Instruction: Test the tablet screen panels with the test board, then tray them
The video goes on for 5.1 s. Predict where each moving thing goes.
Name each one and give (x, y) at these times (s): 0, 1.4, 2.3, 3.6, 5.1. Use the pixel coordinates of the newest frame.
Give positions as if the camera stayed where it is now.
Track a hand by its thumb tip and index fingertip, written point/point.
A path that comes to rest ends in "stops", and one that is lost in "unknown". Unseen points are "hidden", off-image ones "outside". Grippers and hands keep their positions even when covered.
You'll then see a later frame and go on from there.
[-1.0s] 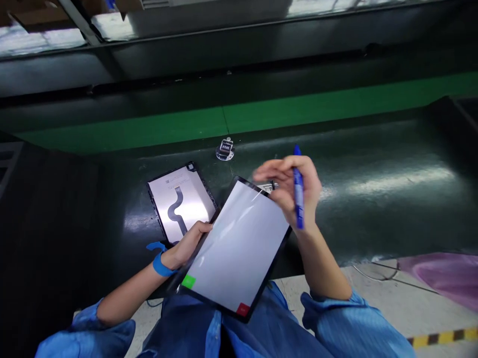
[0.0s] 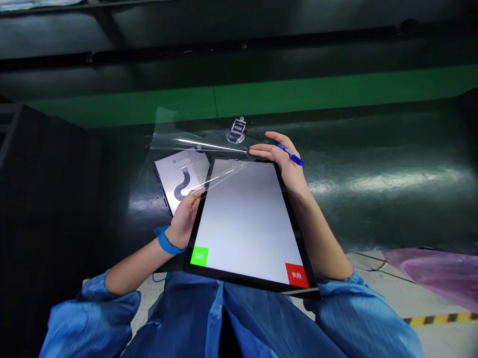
tablet screen panel: (246, 219) (233, 203) (230, 197) (216, 268) (195, 223)
blue pen: (290, 154) (269, 198) (305, 184) (265, 173) (252, 203)
left hand: (204, 191)/(222, 183) (205, 190)/(218, 182) (194, 186)/(198, 186) unknown
right hand: (270, 144)/(266, 135) (243, 222)/(243, 167) (293, 175)/(287, 174) (235, 200)/(229, 198) (229, 200)/(234, 199)

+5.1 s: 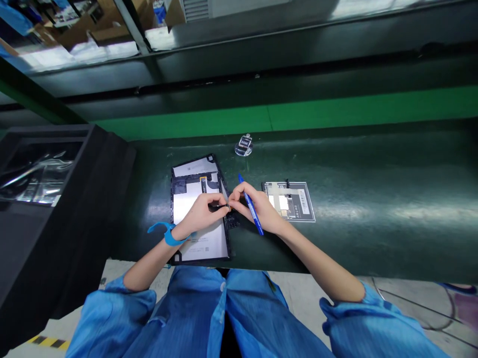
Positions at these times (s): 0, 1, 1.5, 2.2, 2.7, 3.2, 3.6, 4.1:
tablet screen panel: (200, 219) (126, 162) outside outside (0, 254) hidden hidden hidden
blue pen: (251, 206) (273, 195) (266, 192) (264, 197) (252, 206) (225, 219) (243, 213) (250, 199)
orange flex cable: hidden (252, 188) (249, 195) (248, 195) (222, 199) (226, 198) (216, 198) (228, 203)
left hand: (228, 207)/(223, 212) (68, 204)/(87, 204) outside outside (190, 180)/(181, 165) (196, 178)/(190, 163) (193, 178)/(198, 169) (203, 177)/(206, 172)
right hand: (230, 201)/(236, 201) (243, 190)/(259, 180) (240, 191)/(249, 184) (240, 190)/(248, 186) (236, 189)/(233, 183) (200, 214)/(211, 222) (213, 199)/(223, 207) (225, 197)/(236, 197)

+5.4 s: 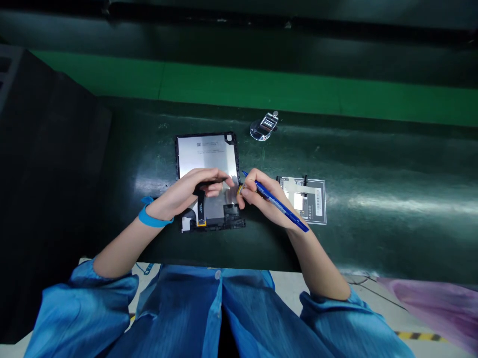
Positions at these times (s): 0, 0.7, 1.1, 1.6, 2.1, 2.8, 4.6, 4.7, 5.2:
tablet screen panel: (209, 179) (209, 179) (209, 179) (209, 179) (209, 179) (209, 179) (239, 170) (228, 175) (213, 184)
blue pen: (276, 202) (278, 204) (278, 205) (275, 206) (278, 208) (276, 209) hidden (336, 264) (321, 204)
orange flex cable: (242, 191) (242, 193) (243, 194) (242, 194) (243, 196) hidden hidden hidden (273, 196)
left hand: (223, 171)/(228, 187) (236, 189)/(230, 189) (237, 188)/(231, 190) (236, 192)/(235, 196) (237, 194)/(236, 200) (239, 196)/(238, 202) (195, 150)/(195, 148) (185, 141)/(188, 142) (177, 143)/(197, 146)

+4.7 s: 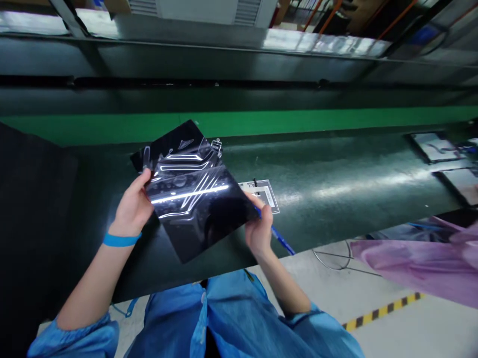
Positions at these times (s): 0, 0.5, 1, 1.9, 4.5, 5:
tablet screen panel: (194, 192) (185, 202) (187, 198) (185, 194) (204, 232) (209, 229)
blue pen: (278, 235) (270, 198) (267, 179) (227, 191) (235, 188) (242, 177)
left hand: (152, 170)/(154, 170) (145, 173)/(163, 173) (147, 179)/(164, 176) (148, 181)/(169, 180) (185, 209)/(185, 214) unknown
right hand: (258, 202)/(239, 198) (259, 185)/(255, 185) (252, 158)/(247, 153) (204, 187)/(209, 161) (213, 206)/(220, 159) (232, 168)/(224, 152)

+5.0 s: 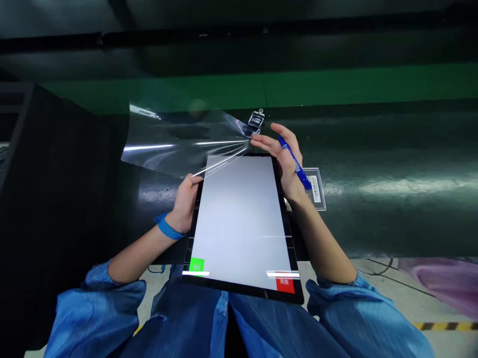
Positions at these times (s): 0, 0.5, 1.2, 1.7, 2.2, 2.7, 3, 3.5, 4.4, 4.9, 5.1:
tablet screen panel: (240, 221) (244, 222) (245, 221) (252, 222) (243, 214) (233, 196) (231, 193) (231, 194) (230, 196) (209, 189) (196, 184)
blue pen: (294, 162) (290, 161) (288, 161) (292, 157) (307, 162) (324, 175) (415, 188) (246, 221) (313, 189) stops
right hand: (283, 149)/(270, 126) (276, 145)/(264, 134) (270, 145)/(259, 138) (284, 134)/(257, 145) (296, 137)/(274, 140) (303, 149)/(315, 115) (406, 136)/(352, 144) (230, 211)/(225, 207) (309, 172)/(301, 171) stops

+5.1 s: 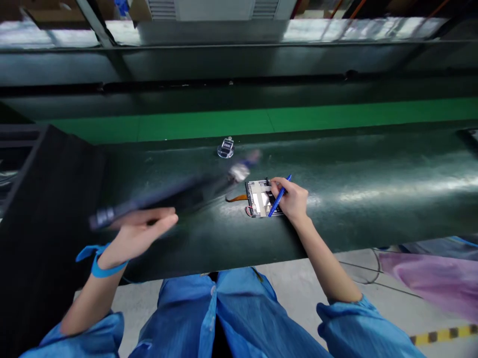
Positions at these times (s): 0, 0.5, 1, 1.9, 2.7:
tablet screen panel: (179, 193) (214, 250) (191, 224) stops
blue pen: (279, 197) (287, 195) (276, 200) (253, 209) (249, 209)
orange flex cable: (238, 198) (238, 198) (234, 199) (228, 201) (227, 200)
left hand: (178, 214)/(186, 211) (196, 252)/(219, 255) (155, 218)/(180, 199) (222, 205)/(218, 208) (217, 204)/(215, 205)

